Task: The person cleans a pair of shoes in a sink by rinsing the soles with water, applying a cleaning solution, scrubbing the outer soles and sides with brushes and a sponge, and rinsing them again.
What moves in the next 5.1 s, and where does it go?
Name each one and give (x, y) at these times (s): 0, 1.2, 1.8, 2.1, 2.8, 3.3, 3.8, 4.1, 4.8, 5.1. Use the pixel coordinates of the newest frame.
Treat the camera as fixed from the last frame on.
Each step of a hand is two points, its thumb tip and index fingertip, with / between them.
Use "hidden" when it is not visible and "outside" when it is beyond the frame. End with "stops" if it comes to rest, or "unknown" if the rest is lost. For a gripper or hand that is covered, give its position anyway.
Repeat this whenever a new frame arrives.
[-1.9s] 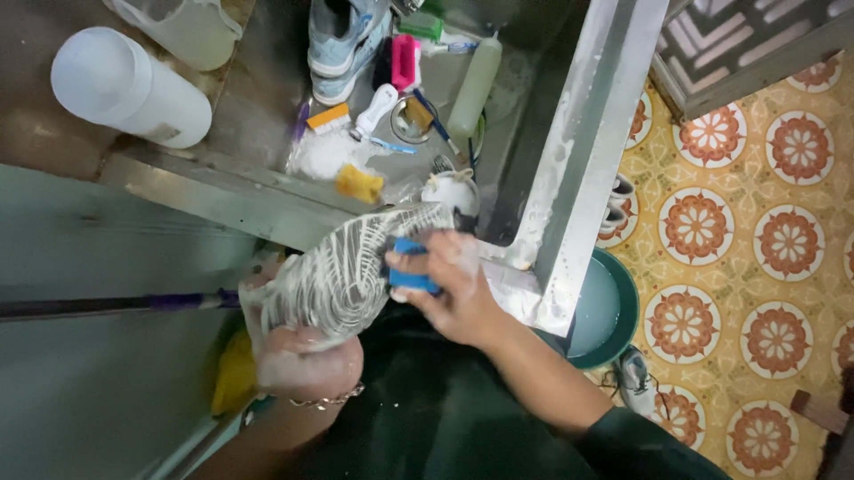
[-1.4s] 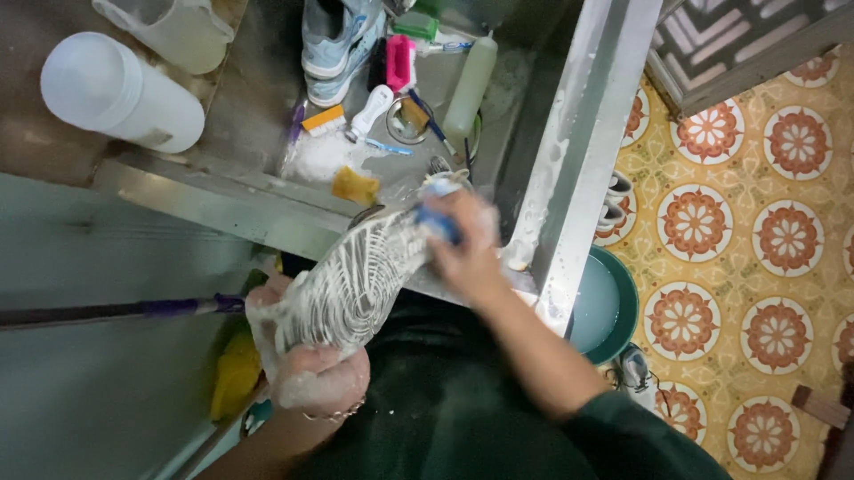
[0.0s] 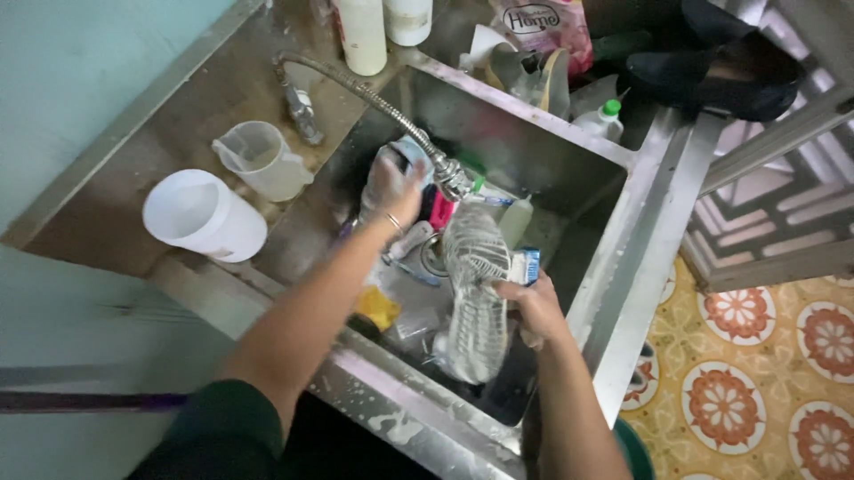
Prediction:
white and brown sneaker: (476, 291) (467, 247) (479, 223) (498, 205) (525, 196) (510, 191) (529, 204) (517, 234) (401, 311) (419, 334)
blue scrub brush: (526, 268) (522, 240) (532, 220) (549, 220) (573, 218) (558, 217) (582, 238) (572, 259) (459, 325) (463, 339)
metal faucet handle: (302, 112) (302, 112) (302, 112) (302, 112) (302, 112) (302, 112) (288, 91) (301, 117) stops
left hand: (424, 176)/(400, 159) (455, 220)/(446, 201) (469, 202)/(470, 198) (478, 199)/(483, 187) (462, 204)/(470, 186) (363, 145)/(356, 122) (334, 133)/(308, 104) (374, 175)/(331, 139) (406, 398)/(368, 319) (406, 441)/(391, 344)
right hand: (487, 283)/(505, 264) (487, 256)/(499, 247) (486, 191)/(504, 215) (509, 190)/(518, 207) (545, 182)/(545, 196) (533, 199)/(522, 196) (555, 225)/(548, 215) (544, 247)/(549, 245) (461, 343)/(477, 325) (459, 353)/(463, 342)

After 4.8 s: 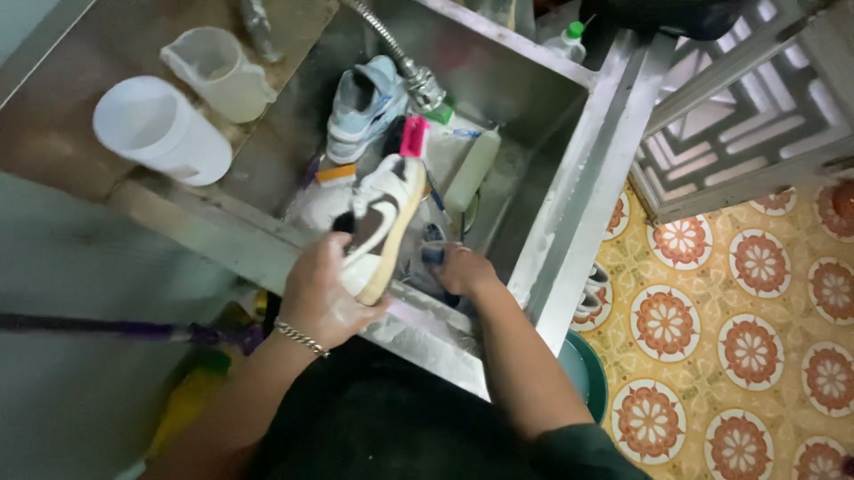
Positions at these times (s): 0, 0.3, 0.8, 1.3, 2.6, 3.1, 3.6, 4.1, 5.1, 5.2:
white and brown sneaker: (380, 227) (399, 247) (404, 244) (395, 230) (393, 232) (395, 234) stops
blue scrub brush: (434, 251) (439, 259) (450, 278) (414, 327) (410, 326) (439, 302) (448, 292) (449, 294) (424, 318) (446, 290)
left hand: (389, 305)/(349, 235) (391, 343)/(373, 256) (410, 333)/(394, 261) (433, 311)/(405, 273) (429, 314)/(400, 273) (431, 318)/(398, 273) (430, 321)/(396, 272) (432, 328)/(400, 273) stops
right hand: (436, 265)/(451, 250) (435, 279)/(438, 269) (465, 259)/(461, 270) (421, 288)/(428, 299) (426, 289)/(430, 297) (438, 277)/(446, 289) (441, 278)/(447, 285) (440, 283)/(445, 286) (427, 288)/(436, 296) (440, 276)/(443, 283)

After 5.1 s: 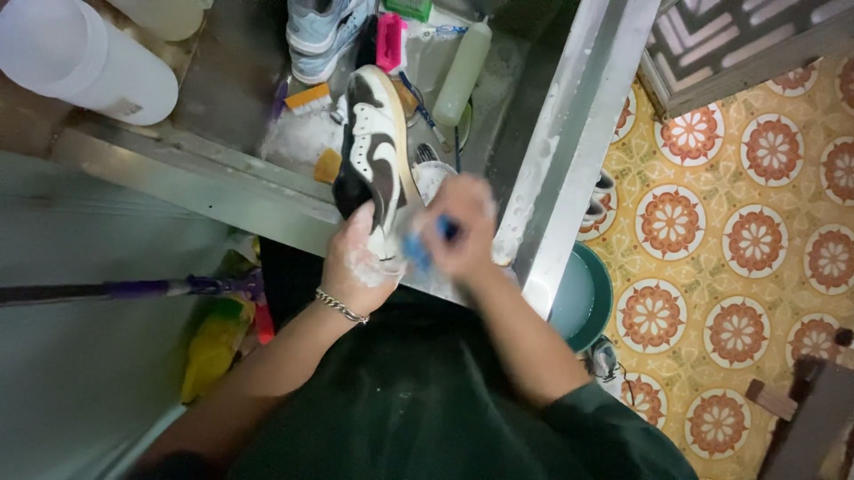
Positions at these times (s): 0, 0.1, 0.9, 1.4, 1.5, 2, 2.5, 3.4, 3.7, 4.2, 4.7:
white and brown sneaker: (376, 157) (383, 160) (358, 175) (367, 176) (369, 176) (382, 238) (380, 243) (381, 246) (378, 246) (372, 260) (372, 253)
blue scrub brush: (423, 244) (443, 210) (426, 180) (454, 171) (461, 168) (512, 152) (478, 191) (468, 205) (460, 209) (451, 226) (472, 195)
left hand: (435, 251)/(391, 197) (433, 255)/(391, 200) (417, 274)/(343, 202) (371, 255)/(317, 193) (379, 253)/(320, 195) (358, 289)/(349, 219) (367, 301)/(346, 219) (372, 308)/(346, 227) (372, 306)/(342, 231) (366, 311)/(340, 246) (359, 311)/(334, 241)
right hand: (422, 211)/(433, 219) (435, 196)/(440, 204) (441, 197)/(446, 177) (425, 197)/(431, 193) (437, 195)/(441, 189) (520, 174)/(513, 134) (477, 171)/(486, 186) (463, 176)/(472, 192) (456, 184)/(463, 197) (451, 184)/(460, 200) (467, 169)/(476, 189)

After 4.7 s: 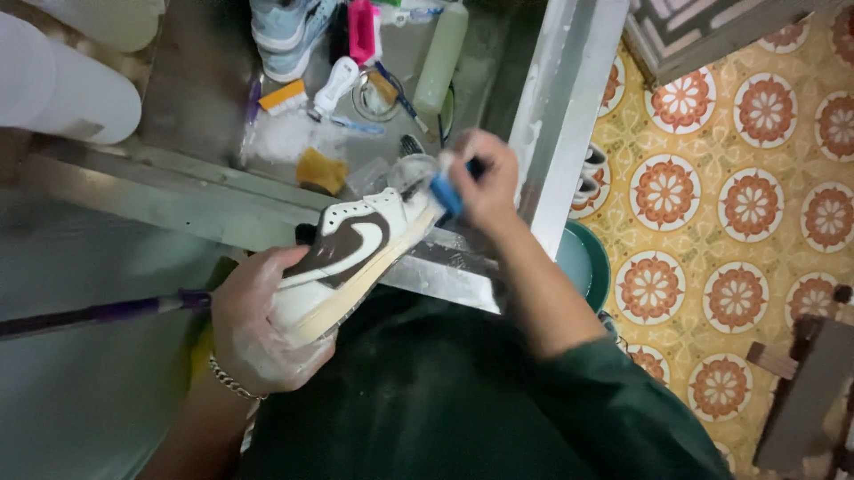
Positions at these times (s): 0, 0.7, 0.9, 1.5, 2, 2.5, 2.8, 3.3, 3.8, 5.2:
white and brown sneaker: (351, 259) (348, 261) (333, 264) (329, 266) (333, 260) (335, 241) (326, 239) (317, 236) (318, 239) (336, 202)
blue scrub brush: (450, 191) (452, 179) (403, 253) (404, 248) (423, 206) (407, 159) (410, 158) (414, 157) (419, 155) (459, 225)
left hand: (341, 320)/(309, 250) (340, 324)/(299, 248) (340, 312)/(297, 247) (336, 316)/(296, 253) (328, 324)/(286, 247) (264, 296)/(310, 199) (369, 296)/(376, 209) (385, 276)/(401, 218) (403, 264)/(399, 225) (435, 221)/(441, 209)
right hand: (441, 164)/(453, 183) (450, 149)/(460, 170) (401, 209)/(413, 221) (411, 195)/(420, 214) (426, 170)/(434, 182) (406, 174)/(414, 152) (408, 183)/(409, 178) (406, 180)/(413, 181) (432, 177)/(426, 143) (463, 183)/(480, 192)

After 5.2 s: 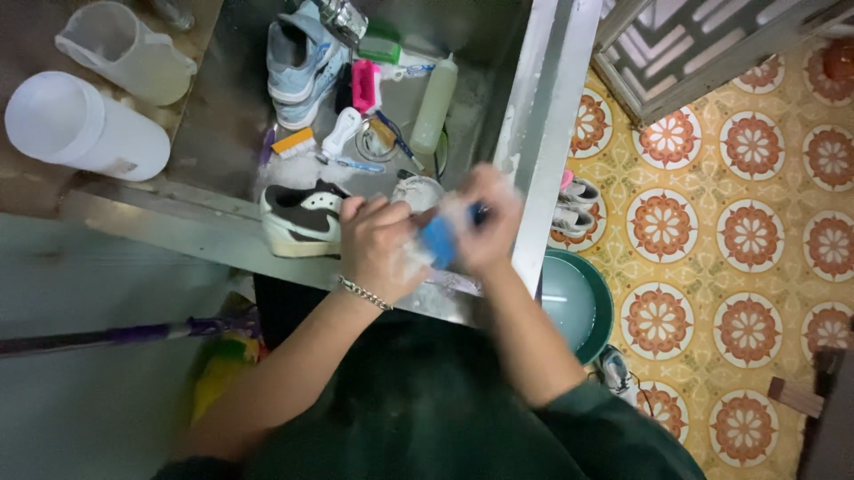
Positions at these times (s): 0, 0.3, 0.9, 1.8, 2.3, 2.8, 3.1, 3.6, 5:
white and brown sneaker: (334, 223) (334, 221) (330, 225) (324, 222) (353, 224) (403, 217) (395, 217) (393, 220) (348, 237)
blue scrub brush: (440, 239) (463, 222) (431, 258) (412, 278) (475, 206) (414, 282) (424, 279) (454, 241) (355, 293)
left hand: (421, 238)/(427, 227) (423, 251)/(430, 228) (427, 240)/(434, 228) (420, 224)/(427, 225) (429, 231)/(433, 219) (424, 245)/(432, 231) (416, 257)/(420, 243) (417, 261)/(412, 245) (337, 313)/(343, 306)
right hand: (441, 200)/(459, 209) (469, 190)/(479, 199) (445, 213)/(460, 228) (425, 225)/(438, 232) (491, 178)/(499, 198) (436, 234)/(449, 245) (440, 225)/(455, 244) (454, 213)/(469, 230) (348, 244)/(372, 250)

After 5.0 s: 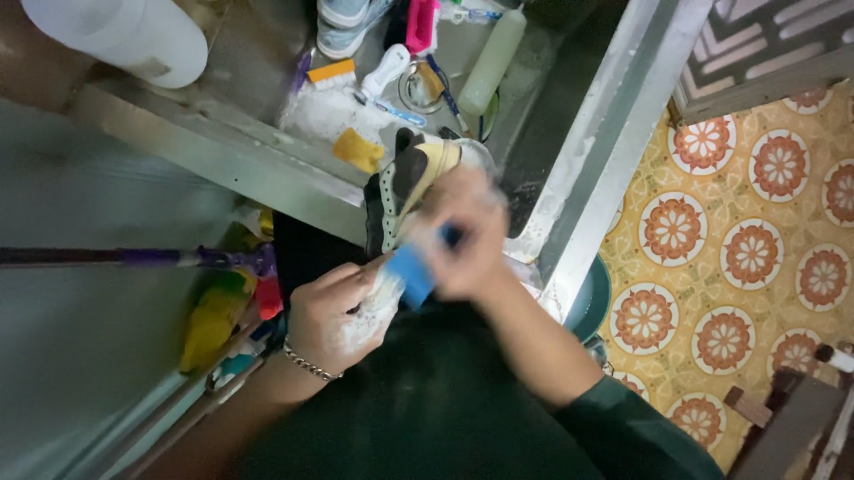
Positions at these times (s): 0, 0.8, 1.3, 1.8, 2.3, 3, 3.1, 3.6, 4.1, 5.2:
white and brown sneaker: (407, 207) (399, 235) (388, 231) (374, 217) (394, 203) (392, 201) (383, 208) (377, 205) (379, 203) (402, 204)
blue scrub brush: (414, 271) (453, 216) (442, 212) (420, 228) (473, 165) (471, 167) (440, 191) (384, 252) (434, 204) (481, 167)
left hand: (390, 288)/(396, 281) (367, 307)/(358, 291) (353, 301)/(345, 283) (364, 276)/(327, 219) (367, 256)/(352, 227) (364, 249)/(345, 227) (363, 253)/(348, 232) (355, 250)/(343, 240) (356, 248)/(354, 230) (370, 254)/(365, 230)
right hand: (415, 217)/(436, 227) (440, 176)/(461, 190) (443, 157)/(463, 176) (410, 183)/(433, 196) (469, 140)/(483, 154) (471, 141)/(484, 152) (447, 161)/(462, 171) (395, 201)/(412, 208) (437, 172)/(451, 187) (483, 142)/(495, 157)

